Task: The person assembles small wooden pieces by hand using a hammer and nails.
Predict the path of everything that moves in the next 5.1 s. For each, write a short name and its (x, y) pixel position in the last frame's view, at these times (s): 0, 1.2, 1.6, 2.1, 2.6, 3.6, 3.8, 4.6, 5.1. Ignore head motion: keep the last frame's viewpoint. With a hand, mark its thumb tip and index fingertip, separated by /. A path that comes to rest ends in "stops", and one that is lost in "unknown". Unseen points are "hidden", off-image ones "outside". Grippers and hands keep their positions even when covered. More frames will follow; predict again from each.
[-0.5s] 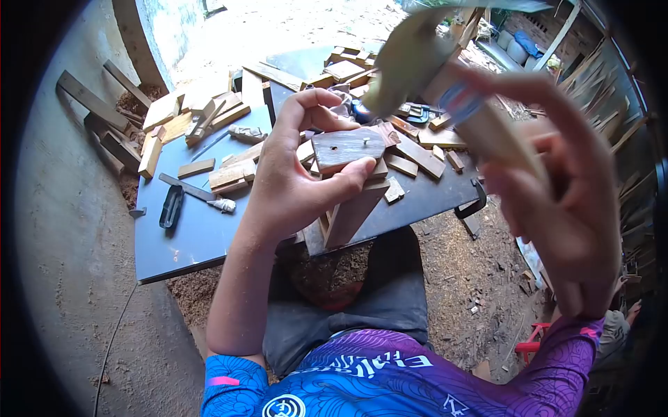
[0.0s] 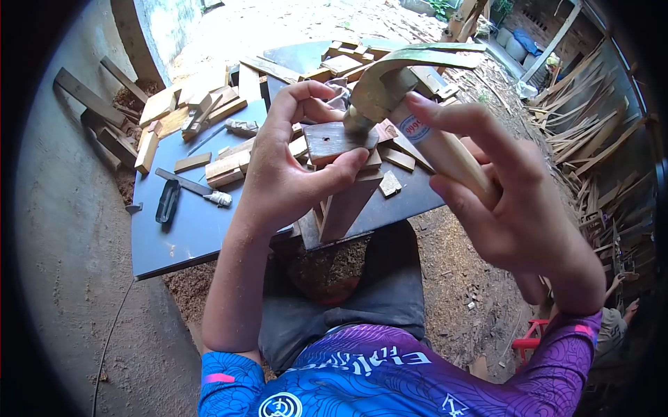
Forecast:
claw hammer with wooden handle: (449, 154) (498, 246) (485, 251) (469, 254) (459, 225) (401, 118) (411, 132) stops
long wooden box assembly: (344, 182) (396, 196) (397, 202) (395, 204) (387, 173) (286, 216) (304, 199) (354, 204) (358, 203)
left hand: (358, 159)/(330, 95) (445, 203)/(447, 151) (437, 210)/(440, 186) (420, 214)/(433, 192) (393, 218)/(415, 169) (292, 270)/(268, 172) (325, 237)/(294, 161) (373, 230)/(355, 170) (375, 231)/(358, 171)
right hand: (446, 175)/(421, 113) (497, 223)/(507, 200) (489, 227)/(497, 208) (477, 229)/(482, 213) (461, 217)/(468, 182) (401, 123)/(390, 104) (384, 122)/(381, 103) (381, 195)/(368, 166) (388, 190)/(371, 167)

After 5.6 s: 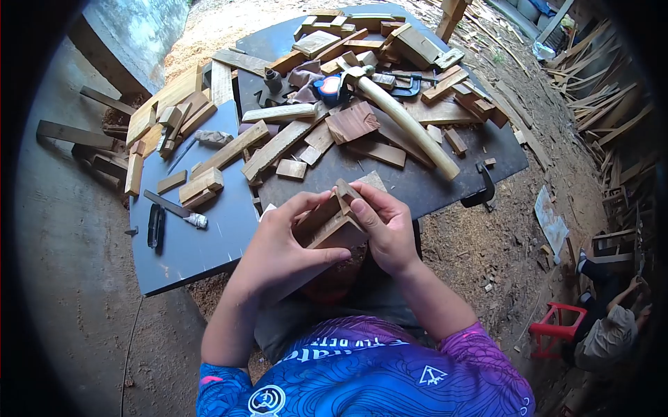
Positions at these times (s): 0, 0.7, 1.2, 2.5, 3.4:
long wooden box assembly: (326, 231) (332, 230) (342, 223) (322, 236) (322, 236)
left hand: (348, 257)/(330, 197) (358, 210)/(352, 204) (372, 190)/(358, 195) (388, 278)/(392, 272) (384, 324)/(379, 314)
right hand: (354, 211)/(343, 189) (410, 241)/(416, 227) (362, 305)/(359, 301) (385, 308)/(384, 305) (399, 273)/(399, 271)

